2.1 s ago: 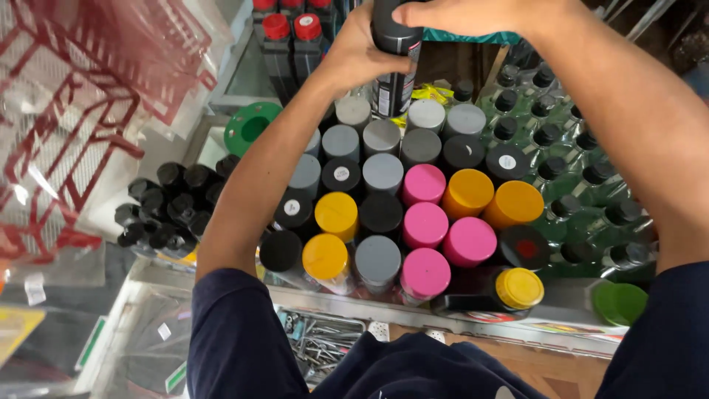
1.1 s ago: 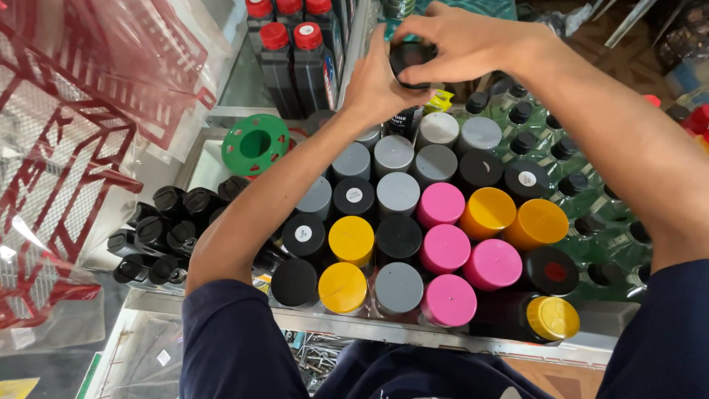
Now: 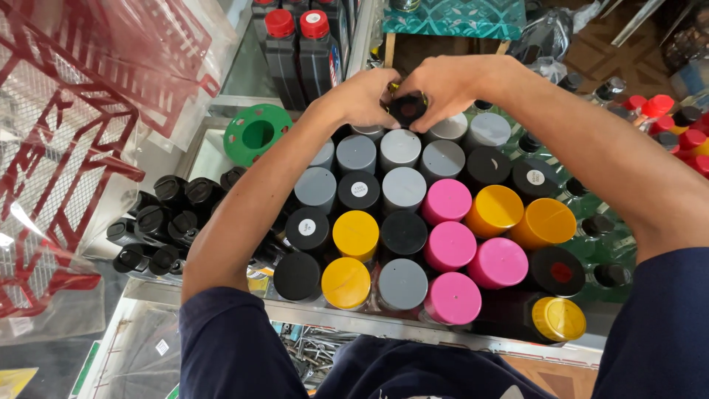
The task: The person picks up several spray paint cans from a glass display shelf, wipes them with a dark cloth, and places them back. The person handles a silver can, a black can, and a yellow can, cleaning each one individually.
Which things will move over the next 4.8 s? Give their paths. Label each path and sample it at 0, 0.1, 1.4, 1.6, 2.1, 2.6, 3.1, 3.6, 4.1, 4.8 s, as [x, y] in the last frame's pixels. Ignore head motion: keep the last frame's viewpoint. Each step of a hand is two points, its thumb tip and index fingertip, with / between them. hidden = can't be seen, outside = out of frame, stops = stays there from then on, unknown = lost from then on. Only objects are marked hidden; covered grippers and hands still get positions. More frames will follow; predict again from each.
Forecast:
black spray can: [408, 111] [406, 112] [408, 130] [408, 130] [408, 130] hidden hidden hidden hidden hidden
yellow-capped Bosny spray can: [347, 288] [347, 288] [347, 288] [347, 288] [347, 288] [347, 288] [338, 302] [341, 311] [363, 349] [392, 375]
dark cloth: hidden hidden [421, 79] [419, 131] hidden hidden hidden hidden hidden outside
left hand: [390, 128]/[393, 95] [388, 130]/[394, 95] [417, 104]/[414, 78] [393, 146]/[391, 112] [341, 327]/[335, 288] outside outside outside/[303, 360] outside/[360, 387] outside
right hand: [418, 128]/[407, 108] [418, 129]/[406, 111] [424, 98]/[414, 79] [429, 137]/[426, 115] [362, 326]/[351, 278] [325, 334]/[328, 283] [329, 351]/[329, 288] [319, 367]/[321, 308] outside outside

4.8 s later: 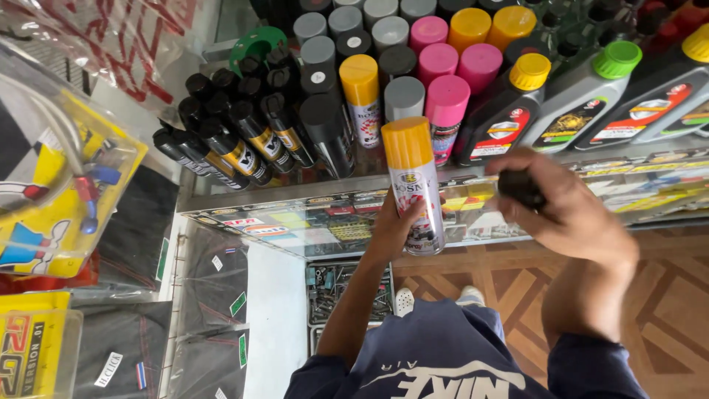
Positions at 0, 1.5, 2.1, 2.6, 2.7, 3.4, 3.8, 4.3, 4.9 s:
yellow-capped Bosny spray can: [414, 186] [617, 221] [593, 223] [573, 215] [561, 210] [630, 227] [617, 227] [607, 225] [593, 228]
dark cloth: [520, 188] [695, 240] [667, 241] [630, 253] [613, 257] outside outside [689, 260] [652, 261]
left hand: [421, 206]/[419, 182] [679, 240]/[637, 214] [643, 243]/[624, 226] [590, 230]/[584, 213] [576, 222]/[571, 202] [680, 259]/[644, 210] [664, 258]/[638, 219] [643, 249]/[620, 211] [619, 237]/[600, 212]
right hand: [502, 210]/[491, 172] [683, 260]/outside [651, 254]/[684, 184] [606, 272]/[649, 200] [585, 293]/[625, 226] [688, 274]/outside [679, 278]/outside [665, 275]/outside [613, 288]/[676, 219]

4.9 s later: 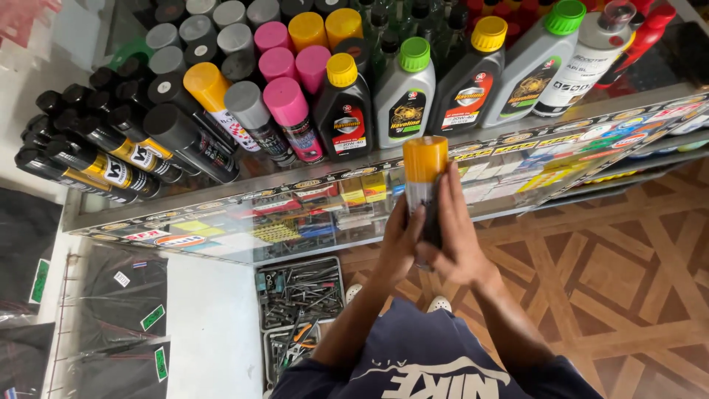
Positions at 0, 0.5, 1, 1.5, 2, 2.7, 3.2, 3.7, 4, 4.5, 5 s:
yellow-capped Bosny spray can: [425, 199] [418, 201] [390, 204] [395, 200] [428, 230] [418, 223] [420, 241] [421, 238] [396, 219] [350, 211] [334, 202]
dark cloth: [432, 218] [434, 208] [424, 256] [417, 266] [443, 167] [429, 188] [449, 201] [453, 236] [415, 268] [416, 231] [327, 166]
left hand: [421, 202]/[418, 184] [433, 207]/[422, 182] [425, 218]/[393, 191] [421, 214]/[398, 188] [431, 248]/[404, 209] [442, 248]/[397, 215] [423, 268]/[396, 226] [429, 266]/[399, 221] [415, 237]/[375, 198] [374, 226]/[334, 194] [349, 226]/[306, 194]
right hand: [415, 246]/[436, 180] [417, 229]/[438, 153] [439, 229]/[419, 227] [427, 252]/[407, 244] [429, 225]/[420, 170] [418, 195]/[417, 164] [450, 220]/[428, 189] [450, 229]/[445, 195] [430, 247]/[410, 239] [427, 232]/[421, 219] [323, 219]/[292, 146]

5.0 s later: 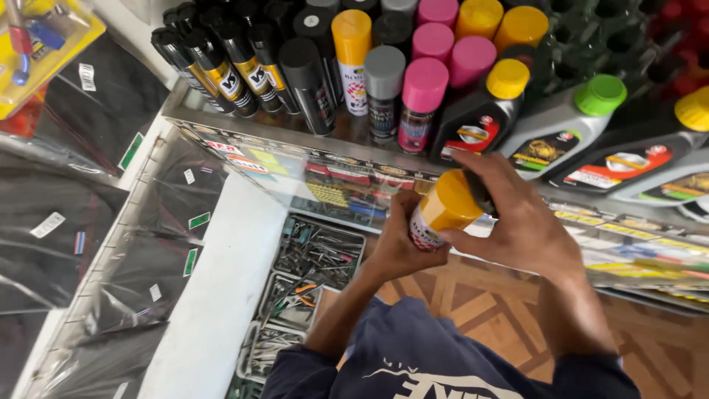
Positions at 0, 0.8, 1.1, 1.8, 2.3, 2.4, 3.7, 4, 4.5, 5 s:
yellow-capped Bosny spray can: [439, 215] [347, 91] [349, 90] [358, 91] stops
yellow-capped Bosny spray can: [353, 62] [353, 62] [353, 62] [353, 62] [369, 31] [370, 32] [452, 53] [401, 147] [378, 194] [455, 230]
dark cloth: [479, 191] [330, 53] [334, 54] [352, 3] hidden hidden hidden [411, 99] [407, 275] [458, 247]
left hand: [448, 249]/[420, 196] [345, 130]/[324, 110] [347, 125]/[327, 109] [348, 122]/[326, 110] [351, 121]/[330, 109] [352, 122]/[331, 112] [355, 141]/[331, 63] [371, 180]/[385, 132] [380, 220]/[383, 190] [458, 250]/[456, 236]
right hand: [442, 240]/[453, 153] [311, 77]/[317, 26] [315, 72]/[317, 21] [350, 10]/outside [359, 37]/[340, 6] [362, 36]/[341, 6] [455, 89]/[404, 34] [401, 130]/[371, 55] [423, 253]/[418, 261] [449, 287]/[475, 244]

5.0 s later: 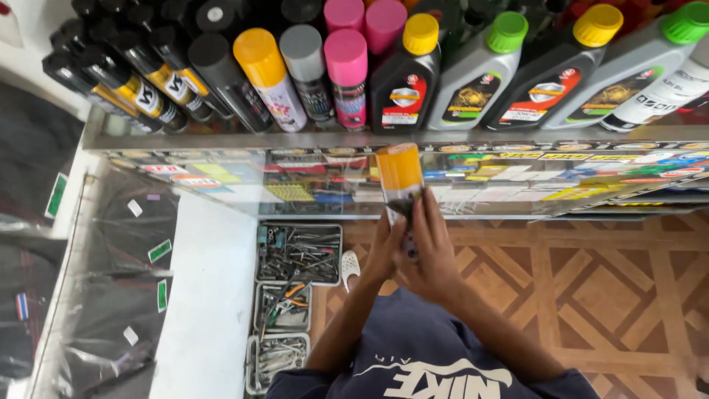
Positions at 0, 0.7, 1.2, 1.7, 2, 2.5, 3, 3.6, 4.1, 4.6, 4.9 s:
yellow-capped Bosny spray can: [403, 199] [449, 233] [417, 230] [401, 227] [387, 222] [386, 220] [390, 220] [400, 229] [403, 225] [405, 220] [383, 217]
dark cloth: [403, 211] [476, 261] [441, 256] [415, 242] [384, 252] [383, 257] [391, 256] [424, 243] [427, 247] [426, 238] [409, 264]
left hand: [408, 216]/[404, 204] [455, 246]/[434, 220] [416, 235]/[402, 211] [390, 227]/[391, 209] [369, 214]/[385, 210] [361, 222]/[389, 220] [388, 223]/[390, 208] [394, 234]/[397, 216] [399, 231]/[401, 219] [394, 226]/[398, 211] [397, 223]/[386, 215]
right hand: [404, 251]/[417, 204] [463, 298]/[475, 234] [422, 283]/[440, 222] [397, 278]/[410, 218] [384, 305]/[381, 248] [390, 310]/[379, 264] [398, 309]/[389, 256] [409, 278]/[417, 215] [414, 275]/[421, 208] [410, 267]/[420, 199] [399, 289]/[406, 229]

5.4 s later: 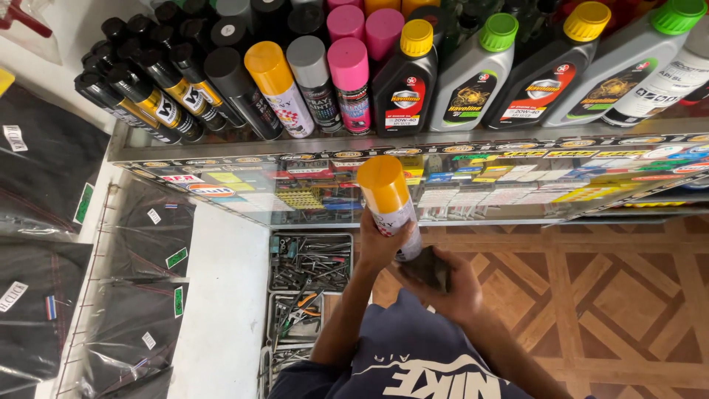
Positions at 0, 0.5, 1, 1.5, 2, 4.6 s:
yellow-capped Bosny spray can: [391, 208] [412, 219] [414, 225] [419, 239] [421, 244] outside
dark cloth: [424, 269] [439, 224] [431, 196] [436, 214] [449, 205] hidden
left hand: [415, 230]/[392, 201] [429, 241]/[407, 208] [433, 247]/[407, 220] [436, 261]/[407, 219] [437, 268]/[419, 222] outside
right hand: [432, 246]/[419, 245] [440, 230]/[443, 188] [431, 204]/[434, 160] [418, 220]/[401, 190] [433, 215]/[408, 196] unknown

